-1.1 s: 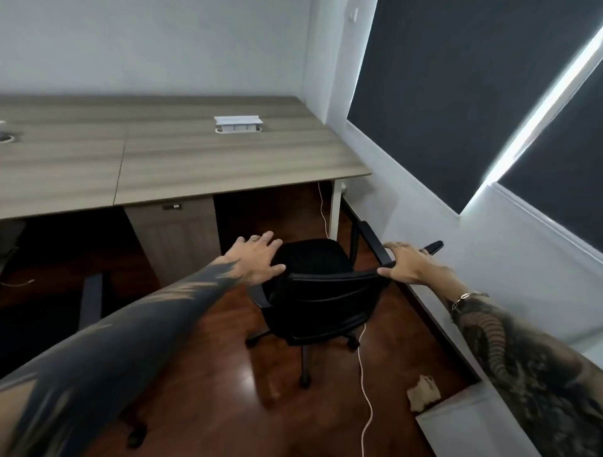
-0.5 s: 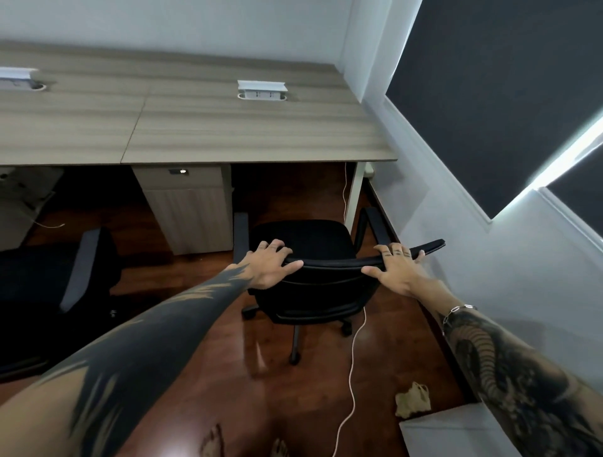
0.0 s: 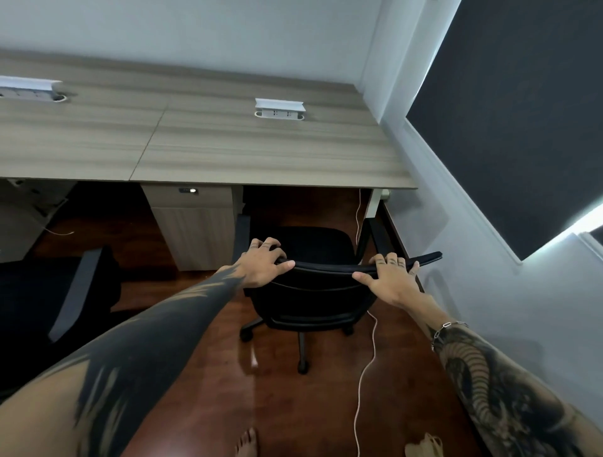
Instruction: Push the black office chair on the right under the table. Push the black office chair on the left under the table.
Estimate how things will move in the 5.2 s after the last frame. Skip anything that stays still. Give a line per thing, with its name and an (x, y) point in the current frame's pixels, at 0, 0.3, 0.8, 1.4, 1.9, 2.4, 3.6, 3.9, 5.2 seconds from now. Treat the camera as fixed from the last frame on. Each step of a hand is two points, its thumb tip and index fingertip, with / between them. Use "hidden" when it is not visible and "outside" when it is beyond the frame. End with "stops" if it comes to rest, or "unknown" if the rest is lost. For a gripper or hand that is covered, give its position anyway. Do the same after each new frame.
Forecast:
black office chair: (311, 283) (306, 261) (305, 242) (305, 225) stops
black office chair: (40, 313) (40, 313) (40, 313) (40, 313) (40, 313) (40, 313) (40, 313) outside outside
left hand: (291, 262)/(282, 261) (285, 225)/(277, 229) (287, 184)/(280, 187) (286, 156)/(281, 156) (240, 160)/(231, 141) (25, 210)/outside outside outside outside
right hand: (353, 269)/(370, 263) (341, 233)/(358, 234) (334, 190)/(349, 192) (328, 160)/(342, 163) (300, 152)/(311, 142) (145, 162)/(156, 143) outside outside outside

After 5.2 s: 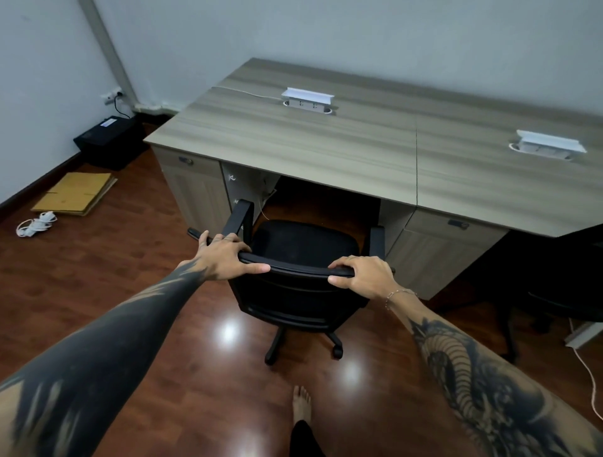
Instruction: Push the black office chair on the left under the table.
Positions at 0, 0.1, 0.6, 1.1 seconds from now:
black office chair: (300, 278) (300, 267) (295, 241) (292, 230)
left hand: (268, 260)/(251, 250) (270, 240)/(253, 234) (271, 185)/(260, 181) (270, 169)/(262, 165)
right hand: (328, 271)/(328, 263) (325, 251)/(327, 246) (318, 192)/(321, 192) (315, 173)/(318, 175)

